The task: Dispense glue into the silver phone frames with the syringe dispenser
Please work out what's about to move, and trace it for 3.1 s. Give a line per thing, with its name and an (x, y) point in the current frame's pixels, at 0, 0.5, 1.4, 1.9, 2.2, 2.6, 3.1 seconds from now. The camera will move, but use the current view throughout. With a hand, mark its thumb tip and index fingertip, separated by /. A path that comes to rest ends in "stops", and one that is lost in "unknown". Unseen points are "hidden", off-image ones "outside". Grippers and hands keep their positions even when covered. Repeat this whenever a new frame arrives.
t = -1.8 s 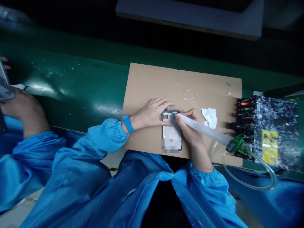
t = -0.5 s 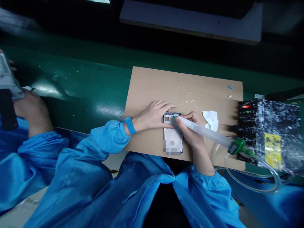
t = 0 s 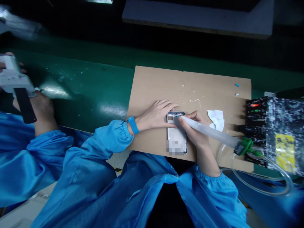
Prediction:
silver phone frame: (177, 132) (177, 133) (176, 133) (174, 131) (167, 100) (169, 48) (169, 48)
glue syringe with green cap and hose: (211, 133) (211, 133) (209, 134) (211, 132) (224, 142) (229, 147) (262, 162)
left hand: (178, 127)/(179, 108) (178, 127)/(179, 108) (178, 128)/(179, 108) (177, 128)/(177, 107) (166, 90)/(162, 73) (156, 75)/(154, 74) (156, 78)/(154, 75)
right hand: (179, 118)/(184, 120) (178, 118)/(184, 119) (178, 118)/(183, 118) (181, 116)/(184, 118) (200, 114)/(200, 117) (208, 118)/(207, 120) (234, 126)/(235, 132)

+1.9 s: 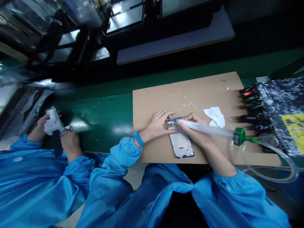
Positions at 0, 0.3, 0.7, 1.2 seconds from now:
silver phone frame: (180, 137) (165, 110) (155, 71) (155, 71)
glue syringe with green cap and hose: (210, 130) (223, 137) (230, 141) (274, 151)
left hand: (179, 134)/(174, 114) (160, 103)/(153, 91) (150, 94)/(148, 93) (150, 95)/(149, 94)
right hand: (178, 122)/(183, 123) (191, 117)/(195, 119) (198, 119)/(201, 120) (229, 120)/(235, 125)

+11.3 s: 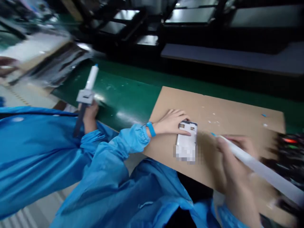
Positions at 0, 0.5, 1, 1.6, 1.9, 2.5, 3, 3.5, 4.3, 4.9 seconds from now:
silver phone frame: (187, 141) (186, 148) stops
left hand: (190, 135)/(191, 122) (192, 142)/(189, 130) stops

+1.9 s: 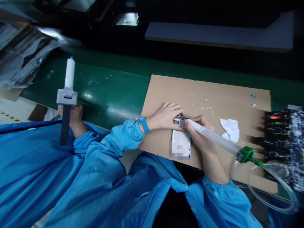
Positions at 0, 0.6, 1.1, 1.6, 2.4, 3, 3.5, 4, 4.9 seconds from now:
glue syringe with green cap and hose: (215, 138) (219, 137) (217, 138) (219, 138) (219, 138) (223, 138) (223, 138) stops

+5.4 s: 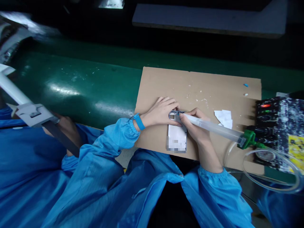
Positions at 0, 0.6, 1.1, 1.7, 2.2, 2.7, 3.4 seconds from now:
silver phone frame: (177, 131) (177, 131) (178, 131) (178, 131) (177, 131) (177, 131) (175, 63)
glue syringe with green cap and hose: (215, 129) (214, 128) (214, 128) (215, 128) (214, 128) (213, 127) (236, 143)
left hand: (182, 123)/(177, 113) (182, 124)/(177, 113) (182, 124)/(177, 113) (182, 125)/(177, 113) (181, 125)/(177, 113) (182, 123)/(177, 112) (168, 73)/(165, 72)
right hand: (180, 114)/(186, 118) (180, 114)/(186, 118) (180, 114)/(186, 117) (180, 114)/(187, 119) (180, 113)/(187, 117) (181, 114)/(187, 118) (210, 114)/(207, 119)

